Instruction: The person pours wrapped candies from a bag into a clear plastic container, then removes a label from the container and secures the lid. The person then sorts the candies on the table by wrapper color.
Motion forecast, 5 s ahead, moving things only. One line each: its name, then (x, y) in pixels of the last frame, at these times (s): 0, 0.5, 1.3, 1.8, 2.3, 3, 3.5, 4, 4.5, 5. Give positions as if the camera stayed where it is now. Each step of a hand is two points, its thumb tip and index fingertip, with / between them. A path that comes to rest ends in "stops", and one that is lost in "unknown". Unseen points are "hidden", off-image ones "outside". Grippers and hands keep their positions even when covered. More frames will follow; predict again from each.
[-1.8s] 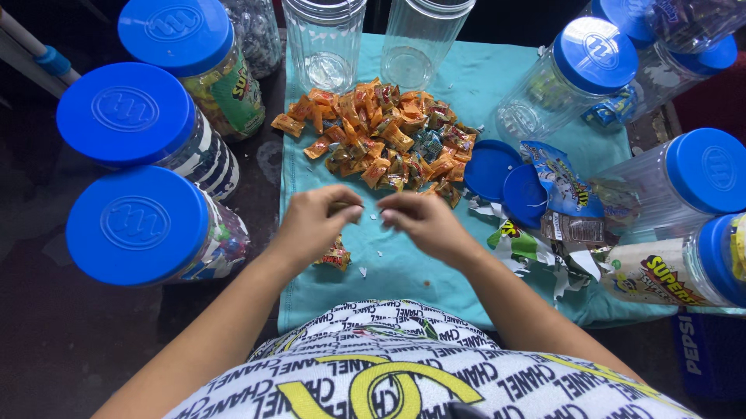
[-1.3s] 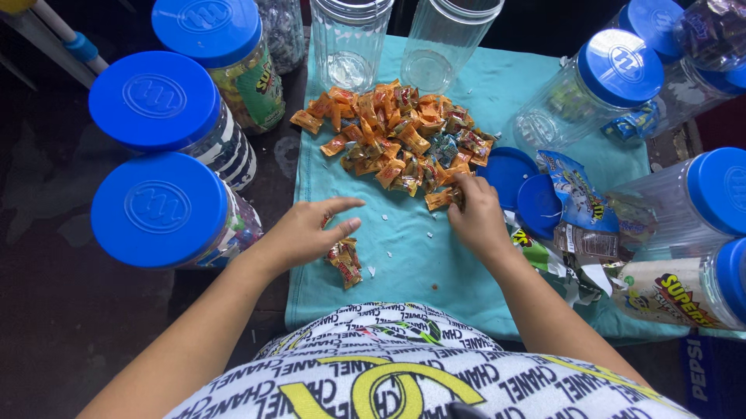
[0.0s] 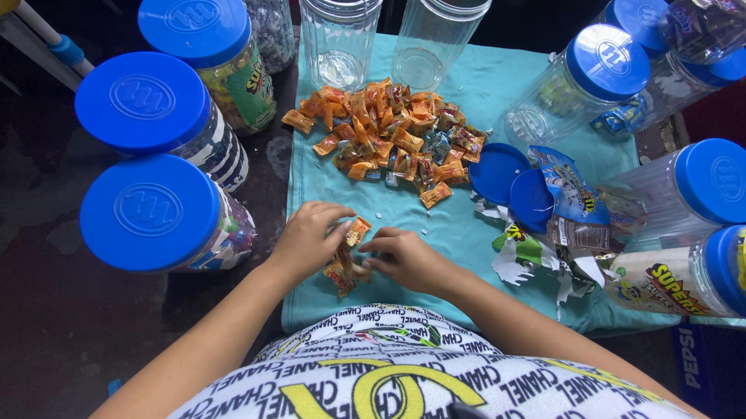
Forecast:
orange wrapped candy: (435, 196) (435, 196) (480, 196) stops
orange wrapped candy: (358, 230) (379, 216) hidden hidden hidden hidden hidden hidden hidden hidden
gold and red wrapped candy: hidden hidden hidden hidden hidden (391, 207) (352, 242) hidden hidden hidden
left hand: (349, 225)/(351, 215) (348, 250)/(343, 227) (375, 182)/(371, 165) (372, 219)/(372, 209) (333, 256)/(340, 230) (314, 210)/(320, 192) (320, 212)/(327, 201) (351, 229)/(357, 219) (341, 165)/(343, 152) (357, 225)/(369, 214)
right hand: (366, 260)/(359, 248) (374, 219)/(382, 208) (420, 164)/(428, 143) (366, 237)/(369, 221) (402, 174)/(397, 154) (382, 222)/(387, 181) (362, 252)/(358, 216) (393, 169)/(391, 145) (417, 181)/(405, 159) (373, 171)/(358, 150)

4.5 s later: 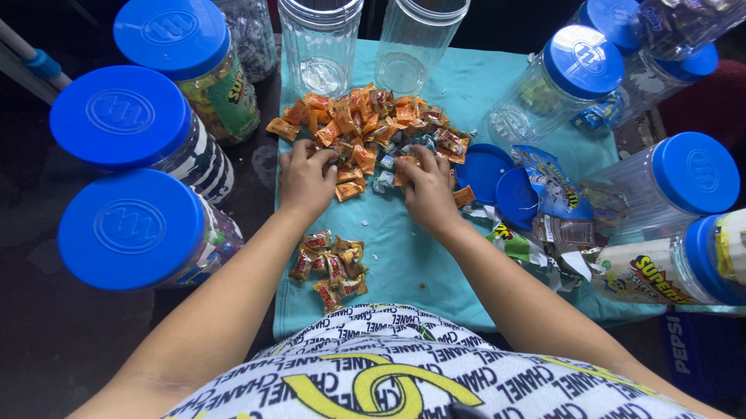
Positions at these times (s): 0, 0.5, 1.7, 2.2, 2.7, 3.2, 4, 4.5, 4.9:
gold and red wrapped candy: hidden hidden hidden (382, 111) (287, 232) (286, 227) hidden hidden hidden
left hand: (333, 171)/(334, 158) (351, 229)/(362, 218) (388, 144)/(402, 115) (384, 130)/(387, 120) (351, 269)/(361, 239) (348, 249)/(342, 213) (328, 149)/(321, 127) (341, 136)/(340, 123) (363, 134)/(372, 110)
right hand: (409, 184)/(396, 163) (365, 176)/(349, 156) (400, 253)/(394, 219) (402, 248)/(395, 214) (400, 246)/(393, 215) (404, 235)/(400, 206) (420, 148)/(426, 124) (397, 226)/(393, 206) (378, 253)/(368, 217)

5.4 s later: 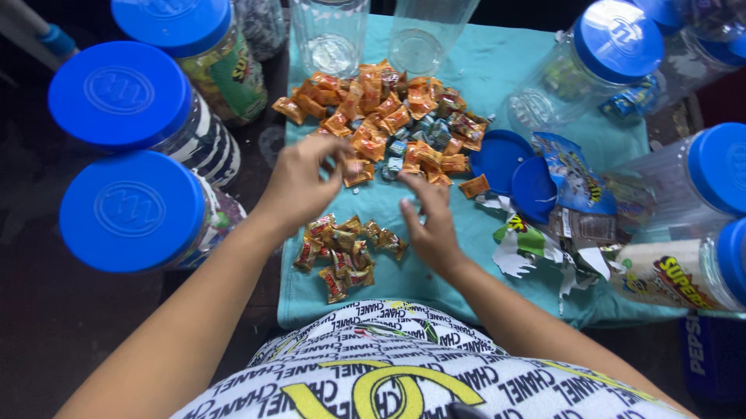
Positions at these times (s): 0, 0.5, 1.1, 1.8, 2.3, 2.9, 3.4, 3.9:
gold and red wrapped candy: hidden hidden (409, 80) (363, 215) hidden hidden hidden hidden
gold and red wrapped candy: hidden hidden hidden (472, 127) (472, 131) (476, 120) (427, 147) (354, 221)
left hand: (342, 168)/(346, 156) (308, 225)/(309, 212) (331, 204)/(332, 191) (346, 184)/(347, 176) (378, 213)/(383, 198) (368, 215)/(370, 197) (331, 187)/(333, 177) (308, 192)/(317, 184)
right hand: (403, 204)/(403, 177) (396, 91)/(397, 70) (398, 93)/(404, 70) (376, 225)/(369, 206) (463, 129)/(473, 106) (473, 133)/(473, 110) (432, 163)/(433, 137) (362, 236)/(348, 207)

